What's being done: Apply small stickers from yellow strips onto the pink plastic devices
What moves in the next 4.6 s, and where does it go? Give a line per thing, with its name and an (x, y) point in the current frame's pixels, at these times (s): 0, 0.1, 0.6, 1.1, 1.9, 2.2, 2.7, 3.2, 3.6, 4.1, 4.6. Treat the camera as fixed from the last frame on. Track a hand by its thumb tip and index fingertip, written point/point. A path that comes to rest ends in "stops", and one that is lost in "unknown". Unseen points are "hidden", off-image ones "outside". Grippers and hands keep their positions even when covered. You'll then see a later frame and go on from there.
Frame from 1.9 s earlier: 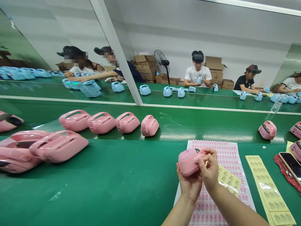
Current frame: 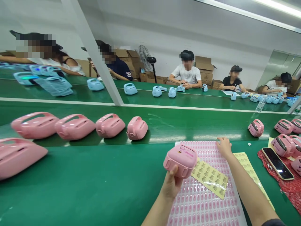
pink plastic device with handle: (181, 161) (187, 162) (196, 167) (194, 169) (194, 170) (204, 175) (224, 127) (231, 128) (238, 127) stops
pink plastic device with handle: (137, 129) (137, 129) (137, 129) (137, 129) (137, 129) (137, 129) (137, 129) (137, 129) (137, 129) (152, 128) (182, 140)
yellow sticker strip: (208, 177) (208, 177) (208, 177) (208, 177) (208, 177) (208, 177) (204, 172) (204, 172) (202, 173) (215, 177) (215, 177)
left hand: (176, 165)/(176, 150) (188, 170)/(181, 150) (196, 182)/(190, 155) (197, 183)/(192, 157) (199, 182)/(194, 157) (203, 190)/(200, 160) (199, 178)/(201, 168) (200, 182)/(204, 175) (188, 162)/(187, 154) (152, 124)/(154, 126) (190, 158)/(189, 155)
right hand: (216, 140)/(215, 140) (216, 142)/(216, 142) (205, 154)/(206, 155) (197, 161)/(198, 164) (195, 168)/(197, 147) (198, 158)/(196, 147) (223, 131)/(223, 128) (233, 129)/(235, 124) (208, 143)/(206, 142) (207, 143)/(210, 135) (192, 142)/(197, 133)

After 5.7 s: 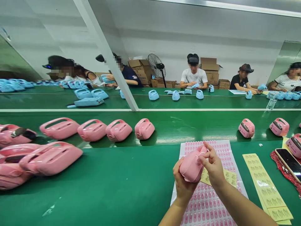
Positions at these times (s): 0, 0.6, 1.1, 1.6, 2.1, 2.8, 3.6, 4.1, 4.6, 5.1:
pink plastic device with handle: (192, 166) (192, 167) (192, 166) (192, 167) (190, 162) (187, 160) (189, 161) stops
left hand: (198, 170)/(182, 160) (201, 171)/(182, 162) (200, 172)/(182, 162) (200, 171)/(181, 162) (177, 161)/(186, 155) (178, 159)/(187, 153) (181, 160)/(189, 154) (180, 160)/(188, 155) (181, 160)/(189, 156) (183, 161)/(191, 156)
right hand: (199, 157)/(200, 161) (200, 157)/(201, 163) (201, 159)/(200, 163) (199, 163)/(203, 145) (217, 140)/(216, 138) (195, 154)/(196, 155) (196, 156)/(197, 159) (196, 157)/(199, 159) (196, 157)/(198, 160) (195, 160)/(196, 150)

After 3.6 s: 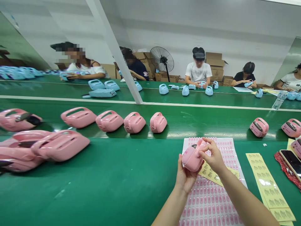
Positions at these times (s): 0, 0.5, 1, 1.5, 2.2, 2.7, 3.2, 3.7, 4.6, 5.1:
pink plastic device with handle: (193, 156) (192, 156) (194, 156) (194, 157) (198, 149) (185, 152) (191, 154) (193, 154) (197, 156) (196, 156)
left hand: (184, 154)/(192, 149) (183, 155)/(191, 150) (184, 155)/(191, 151) (186, 155)/(194, 152) (187, 156)/(191, 145) (176, 151)/(183, 146) (187, 153)/(186, 150) (189, 155)/(187, 148) (195, 159)/(186, 149) (194, 159)/(185, 149)
right hand: (199, 152)/(201, 155) (200, 153)/(202, 155) (199, 153)/(201, 156) (198, 156)/(199, 146) (215, 140)/(209, 136) (211, 158)/(209, 159) (212, 162)/(212, 164) (210, 162)/(208, 164) (201, 153)/(204, 155) (202, 152)/(204, 153)

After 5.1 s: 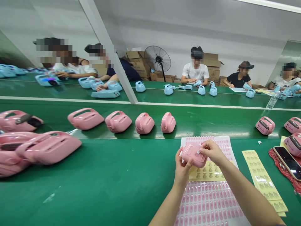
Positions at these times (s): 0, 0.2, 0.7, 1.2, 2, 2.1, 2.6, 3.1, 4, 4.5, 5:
pink plastic device with handle: (194, 154) (194, 154) (189, 154) (190, 156) (226, 122) (235, 120) (246, 126) stops
pink plastic device with handle: (168, 123) (168, 123) (168, 123) (168, 123) (168, 123) (168, 123) (168, 123) (168, 123) (180, 122) (197, 133) (207, 158)
yellow sticker strip: (210, 171) (210, 171) (211, 172) (209, 178) (210, 178) (210, 179) (209, 172) (210, 172) (218, 175) stops
left hand: (191, 157)/(183, 148) (191, 157)/(182, 148) (184, 156)/(178, 147) (184, 161)/(175, 148) (204, 165)/(203, 160) (207, 170)/(207, 169) (203, 173)/(209, 173) (206, 174)/(213, 175) (177, 119)/(177, 119) (203, 149)/(201, 147) (185, 156)/(189, 152)
right hand: (199, 151)/(201, 151) (199, 150)/(200, 151) (204, 161)/(204, 163) (204, 156)/(203, 159) (232, 125)/(231, 126) (238, 123)/(238, 123) (226, 133)/(227, 128) (204, 156)/(202, 159) (203, 151)/(203, 152) (210, 140)/(212, 133) (208, 143)/(209, 135)

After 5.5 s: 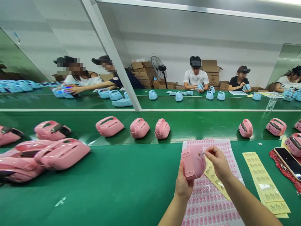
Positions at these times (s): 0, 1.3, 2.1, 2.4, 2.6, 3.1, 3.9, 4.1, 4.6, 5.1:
pink plastic device with handle: (193, 162) (189, 164) (181, 159) (178, 159) (183, 158) (181, 161) (182, 163) (182, 163) (183, 163) (185, 164)
yellow sticker strip: (214, 178) (214, 178) (214, 178) (209, 171) (213, 172) stops
left hand: (182, 159)/(189, 153) (183, 165)/(180, 159) (168, 159)/(173, 152) (167, 162)/(170, 150) (169, 162)/(177, 150) (166, 165)/(182, 152) (172, 165)/(187, 156) (172, 165)/(187, 156) (174, 164)/(186, 156) (177, 165)/(188, 156)
right hand: (205, 152)/(206, 151) (196, 162)/(197, 166) (208, 156)/(208, 158) (203, 158)/(202, 156) (212, 141)/(210, 141) (197, 150)/(196, 152) (189, 159)/(189, 163) (190, 159)/(188, 163) (190, 156)/(191, 151) (192, 159)/(189, 164)

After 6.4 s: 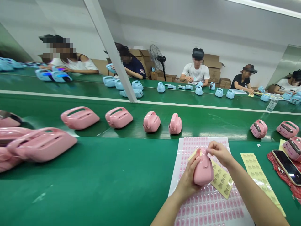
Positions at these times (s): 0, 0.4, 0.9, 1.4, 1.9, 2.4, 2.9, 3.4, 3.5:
pink plastic device with handle: (203, 168) (203, 169) (203, 169) (206, 176) (223, 124) (236, 126) stops
pink plastic device with handle: (175, 124) (175, 124) (175, 124) (175, 124) (175, 124) (175, 124) (181, 127) (177, 158) (176, 160)
yellow sticker strip: (218, 176) (218, 176) (218, 176) (218, 176) (209, 170) (210, 172) (207, 177) (214, 181) (214, 181)
left hand: (203, 181)/(201, 158) (203, 179)/(201, 159) (203, 178)/(201, 159) (207, 188)/(202, 167) (201, 175)/(202, 165) (202, 174)/(205, 170) (203, 173)/(205, 167) unknown
right hand: (206, 149)/(208, 151) (203, 162)/(207, 165) (205, 163)/(204, 165) (205, 160)/(204, 148) (228, 126)/(227, 124) (214, 118)/(215, 115) (182, 125)/(183, 126) (192, 145)/(189, 153) (197, 143)/(196, 149)

